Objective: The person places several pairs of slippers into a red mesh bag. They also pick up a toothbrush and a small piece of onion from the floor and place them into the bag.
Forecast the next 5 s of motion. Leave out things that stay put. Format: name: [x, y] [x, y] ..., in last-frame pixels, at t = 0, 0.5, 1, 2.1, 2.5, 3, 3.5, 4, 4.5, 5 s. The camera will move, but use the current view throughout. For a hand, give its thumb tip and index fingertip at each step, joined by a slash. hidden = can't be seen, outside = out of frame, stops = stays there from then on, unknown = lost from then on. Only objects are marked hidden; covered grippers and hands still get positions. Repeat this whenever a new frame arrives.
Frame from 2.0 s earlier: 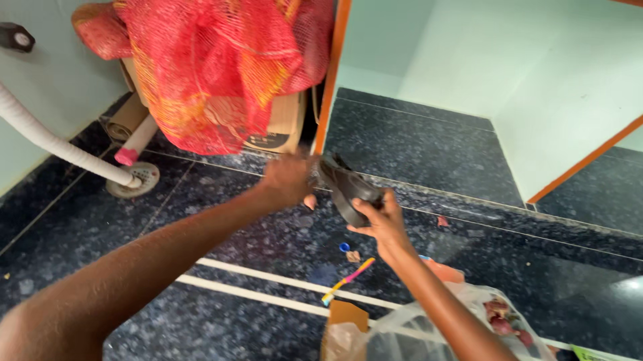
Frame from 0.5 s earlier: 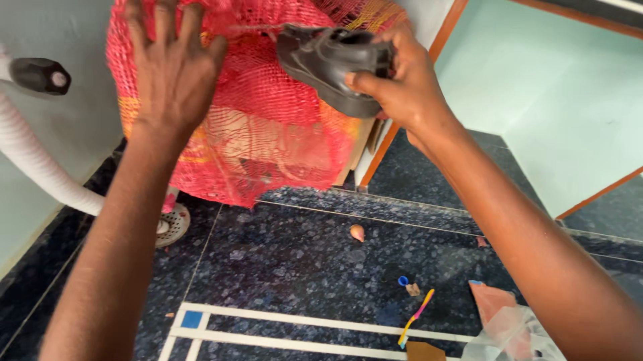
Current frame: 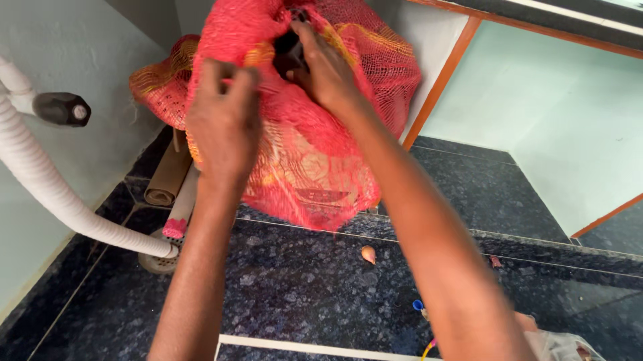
black slipper: [290, 50] [308, 60] hidden hidden hidden hidden hidden hidden hidden hidden
red mesh bag: [301, 125] [308, 117] [362, 68] [344, 127] [351, 167] stops
yellow and pink toothbrush: [430, 347] [430, 347] [430, 347] [430, 347] [430, 347] [430, 347] [445, 328] [410, 316] [395, 257] [414, 260]
blue bottle cap: [418, 305] [418, 305] [418, 305] [418, 305] [418, 305] [418, 305] [418, 305] [418, 305] [416, 288] [415, 268]
left hand: [249, 89]/[255, 77] [271, 100]/[279, 77] [312, 45]/[314, 3] [314, 150]/[319, 117] [369, 235]/[379, 211] [433, 339]/[433, 328] outside/[454, 356] [401, 314]/[400, 308] [391, 264]/[387, 262] [411, 261]/[405, 246]
right hand: [287, 72]/[295, 18] [352, 78]/[346, 54] outside [446, 201]/[447, 183] [477, 264]/[478, 255] [490, 359]/[494, 349] outside [475, 343]/[477, 330] [429, 316]/[426, 305] [424, 271]/[422, 253]

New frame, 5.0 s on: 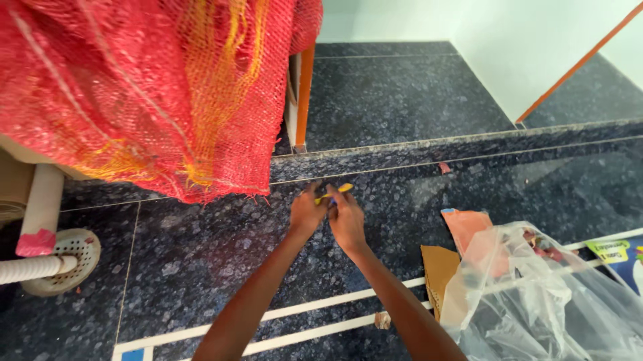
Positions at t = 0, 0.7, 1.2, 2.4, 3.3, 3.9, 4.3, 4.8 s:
red mesh bag: [156, 95] [110, 67] [162, 87] [80, 38] [71, 55] [60, 93] [170, 159] [170, 159]
yellow and pink toothbrush: [330, 195] [338, 151] [387, 112] [248, 45] [234, 46] stops
blue bottle cap: [332, 203] [362, 151] [400, 119] [280, 37] hidden hidden hidden hidden
left hand: [327, 197]/[317, 181] [225, 4]/outside outside [148, 4]/outside [158, 8]/outside [180, 94]/[183, 44] [225, 183]/[220, 172] [303, 233]/[307, 224]
right hand: [336, 206]/[330, 187] [347, 143]/[341, 143] [406, 108]/[396, 104] [269, 42]/[262, 29] [273, 72]/[244, 29] [304, 157]/[278, 138] [385, 225]/[375, 202] [389, 280]/[382, 262]

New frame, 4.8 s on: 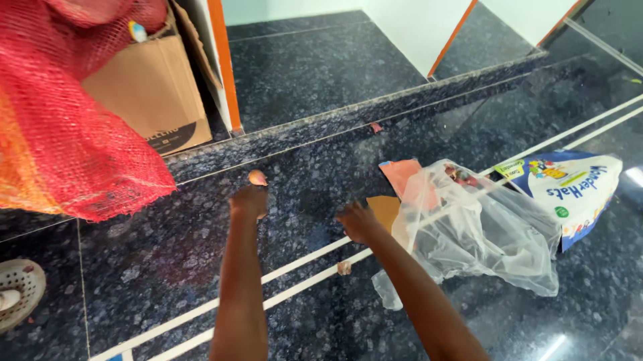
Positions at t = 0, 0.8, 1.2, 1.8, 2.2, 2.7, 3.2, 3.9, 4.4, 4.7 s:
small pale onion: [257, 178] [332, 189] [373, 195] hidden hidden hidden hidden hidden hidden hidden
clear plastic bag: [472, 233] [472, 233] [471, 244] [486, 242] [472, 241] [453, 242] [455, 236] [461, 236] [451, 239] [457, 234]
bunch of red onions: [463, 178] [463, 178] [463, 178] [463, 178] [463, 178] [463, 178] [463, 178] [459, 185] [455, 189] [462, 193]
left hand: [258, 207]/[261, 199] [281, 189]/[271, 181] [368, 179]/[372, 193] [465, 204]/[466, 193] [488, 223]/[500, 208] [439, 234]/[436, 237] [498, 216]/[500, 214] [462, 203]/[462, 197] [463, 212]/[464, 201] [468, 214]/[462, 195]
right hand: [345, 232]/[337, 218] [316, 233]/[311, 213] [422, 204]/[418, 184] [603, 223]/[589, 206] [517, 209]/[513, 205] [483, 193]/[476, 191] [473, 198]/[470, 193] [485, 186]/[483, 187] [464, 198]/[461, 187] [471, 196]/[472, 189]

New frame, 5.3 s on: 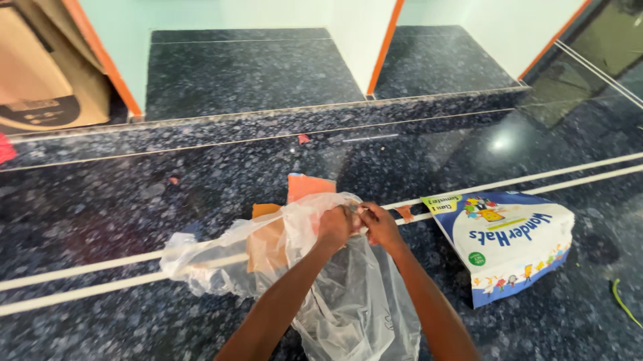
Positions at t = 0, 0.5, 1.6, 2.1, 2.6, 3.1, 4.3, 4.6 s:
bunch of red onions: [356, 218] [362, 220] [350, 240] [350, 239] [356, 240] [355, 232] [376, 181] [322, 173]
left hand: [350, 210]/[347, 216] [353, 206]/[352, 214] [337, 226]/[345, 232] [337, 223]/[353, 234] [351, 217]/[358, 231] [349, 206]/[354, 206] [358, 115]/[365, 126] [324, 98]/[318, 109]
right hand: [362, 209]/[359, 209] [359, 215]/[364, 220] [345, 237]/[350, 237] [345, 231]/[353, 223] [358, 215]/[362, 221] [369, 216]/[365, 219] [399, 165]/[372, 159] [340, 141]/[304, 152]

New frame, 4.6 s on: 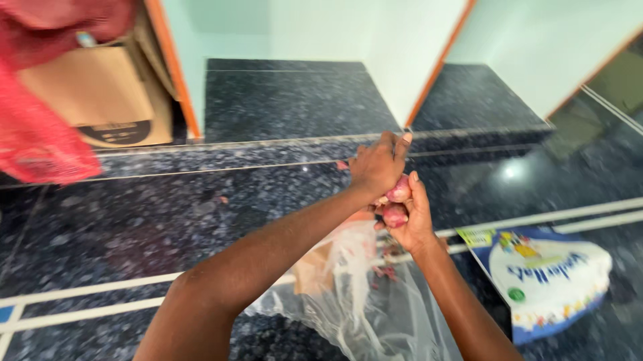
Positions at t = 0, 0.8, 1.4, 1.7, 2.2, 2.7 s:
red mesh bag: [38, 120] [38, 120] outside outside outside outside
bunch of red onions: [395, 201] [187, 142] [133, 108] [129, 109] [164, 106] [291, 147]
left hand: [409, 138]/[393, 145] [179, 64]/[185, 73] outside outside [122, 68]/[89, 23] [281, 107]/[294, 123]
right hand: [417, 175]/[380, 181] [196, 111]/[185, 119] [142, 84]/[137, 80] [137, 82]/[135, 76] [176, 79]/[169, 79] [330, 127]/[298, 129]

